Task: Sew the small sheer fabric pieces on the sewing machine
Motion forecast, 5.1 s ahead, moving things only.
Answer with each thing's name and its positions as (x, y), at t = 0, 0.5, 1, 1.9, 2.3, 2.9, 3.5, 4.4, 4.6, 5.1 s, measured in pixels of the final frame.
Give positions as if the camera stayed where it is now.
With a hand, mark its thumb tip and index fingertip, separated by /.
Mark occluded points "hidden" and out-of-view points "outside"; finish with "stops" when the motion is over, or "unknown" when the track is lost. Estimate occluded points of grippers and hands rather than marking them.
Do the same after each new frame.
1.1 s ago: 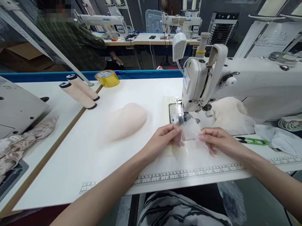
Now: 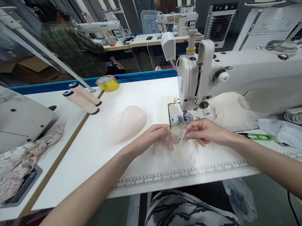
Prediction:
sheer pale pink fabric piece: (179, 151) (184, 143) (185, 143) (185, 143) (185, 143) (185, 144) (184, 137) (187, 132) (187, 132) (187, 129)
left hand: (176, 131)/(170, 140) (184, 129)/(178, 130) (182, 132)/(182, 134) (182, 131)/(184, 130) (184, 133)/(184, 131) (184, 134)/(186, 131) (184, 133)/(181, 127) (188, 135)/(189, 126) (188, 134)/(188, 125) (188, 133)/(189, 123)
right hand: (185, 138)/(185, 138) (188, 129)/(188, 132) (191, 133)/(186, 131) (191, 134)/(186, 129) (191, 135)/(186, 131) (193, 139)/(190, 138) (189, 128)/(189, 131) (197, 125)/(190, 119) (197, 124)/(190, 118) (194, 124)/(189, 118)

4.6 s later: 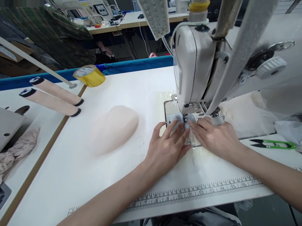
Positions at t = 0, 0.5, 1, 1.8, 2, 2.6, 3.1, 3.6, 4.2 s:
sheer pale pink fabric piece: (188, 139) (188, 136) (188, 135) (193, 139) (194, 131) (192, 139) (189, 133) (188, 128) (188, 128)
left hand: (190, 143)/(190, 131) (190, 142)/(191, 129) (190, 139)/(190, 127) (179, 141)/(184, 147) (189, 134)/(187, 135) (187, 148)/(192, 142) (185, 152)/(192, 140) (182, 138)/(190, 128) (181, 142)/(191, 134)
right hand: (201, 129)/(192, 121) (197, 129)/(191, 121) (198, 127)/(191, 119) (202, 147)/(200, 146) (204, 130)/(196, 131) (202, 139)/(197, 143) (203, 139)/(196, 143) (201, 129)/(192, 131) (199, 133)/(193, 137)

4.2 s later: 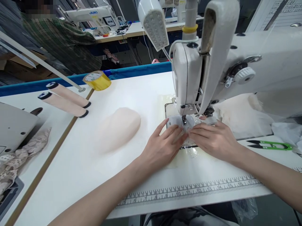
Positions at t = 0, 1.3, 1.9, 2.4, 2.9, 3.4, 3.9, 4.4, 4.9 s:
left hand: (180, 142)/(190, 134) (185, 126)/(185, 127) (183, 142)/(190, 134) (182, 142)/(189, 132) (180, 135)/(188, 129) (180, 134)/(186, 128) (179, 131)/(186, 125) (180, 131)/(185, 125) (178, 133)/(183, 130)
right hand: (197, 133)/(191, 138) (193, 122)/(194, 123) (198, 134)/(193, 137) (199, 133)/(192, 136) (198, 129)/(189, 131) (199, 128)/(189, 130) (197, 127)/(187, 128) (199, 126)/(188, 126) (199, 131)/(188, 133)

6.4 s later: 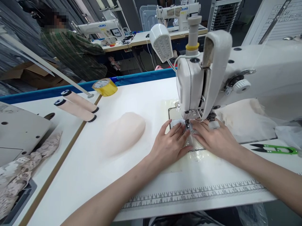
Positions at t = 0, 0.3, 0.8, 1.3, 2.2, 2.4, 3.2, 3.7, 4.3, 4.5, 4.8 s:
sheer pale pink fabric piece: (190, 133) (188, 135) (189, 134) (189, 134) (189, 132) (188, 132) (188, 131) (188, 130) (186, 126) (186, 127) (186, 129)
left hand: (192, 146)/(190, 131) (191, 157)/(189, 146) (187, 146)/(191, 139) (186, 148)/(192, 139) (185, 143)/(191, 136) (185, 147)/(191, 140) (187, 147)/(188, 137) (188, 143)/(187, 132) (187, 136)/(186, 124) (186, 136)/(185, 124) (186, 139)/(181, 128)
right hand: (195, 133)/(192, 123) (199, 143)/(194, 142) (199, 142)/(194, 144) (199, 141)/(194, 145) (198, 136)/(193, 138) (198, 138)/(193, 139) (196, 141)/(191, 138) (201, 135)/(191, 134) (200, 132)/(190, 130) (201, 131)/(192, 129) (204, 130)/(193, 127)

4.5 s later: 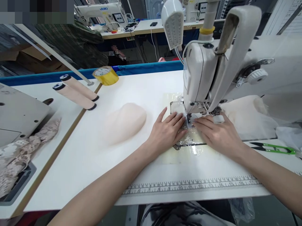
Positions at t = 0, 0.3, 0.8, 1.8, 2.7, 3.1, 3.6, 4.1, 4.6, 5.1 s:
sheer pale pink fabric piece: (187, 121) (187, 123) (187, 151) (188, 149) (186, 148) (186, 145) (186, 146) (187, 147) (188, 154) (185, 143)
left hand: (187, 130)/(186, 118) (186, 133)/(182, 122) (188, 146)/(183, 144) (183, 141)/(183, 141) (186, 140)/(177, 151) (184, 139)/(176, 150) (186, 139)/(191, 136) (186, 140)/(186, 143) (188, 146)/(194, 145) (187, 141)/(184, 141)
right hand: (202, 126)/(193, 123) (206, 124)/(195, 121) (198, 132)/(194, 129) (192, 141)/(193, 137) (191, 140)/(192, 140) (196, 140)/(191, 139) (197, 141)/(191, 140) (196, 143)/(190, 141) (204, 155)/(191, 159) (193, 138)/(192, 142)

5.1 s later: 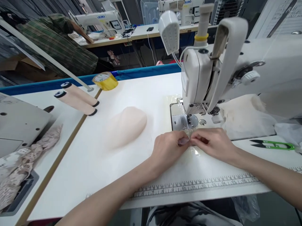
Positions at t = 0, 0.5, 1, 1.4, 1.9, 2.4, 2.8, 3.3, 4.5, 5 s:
sheer pale pink fabric piece: (187, 144) (186, 140) (191, 134) (191, 133) (191, 132) (192, 132) (192, 132) (192, 131) (191, 132) (191, 129)
left hand: (188, 142)/(186, 142) (191, 146)/(197, 138) (192, 143)/(196, 132) (193, 140)/(195, 129) (192, 139)/(195, 129) (192, 139)/(195, 129) (192, 139)/(195, 129) (190, 138)/(194, 127) (190, 138)/(190, 136) (188, 142)/(194, 136)
right hand: (194, 139)/(193, 143) (194, 128)/(196, 132) (201, 131)/(195, 127) (201, 131)/(194, 124) (201, 130)/(195, 124) (201, 131)/(194, 124) (201, 130)/(194, 124) (200, 129)/(194, 123) (198, 132)/(196, 135) (201, 132)/(198, 137)

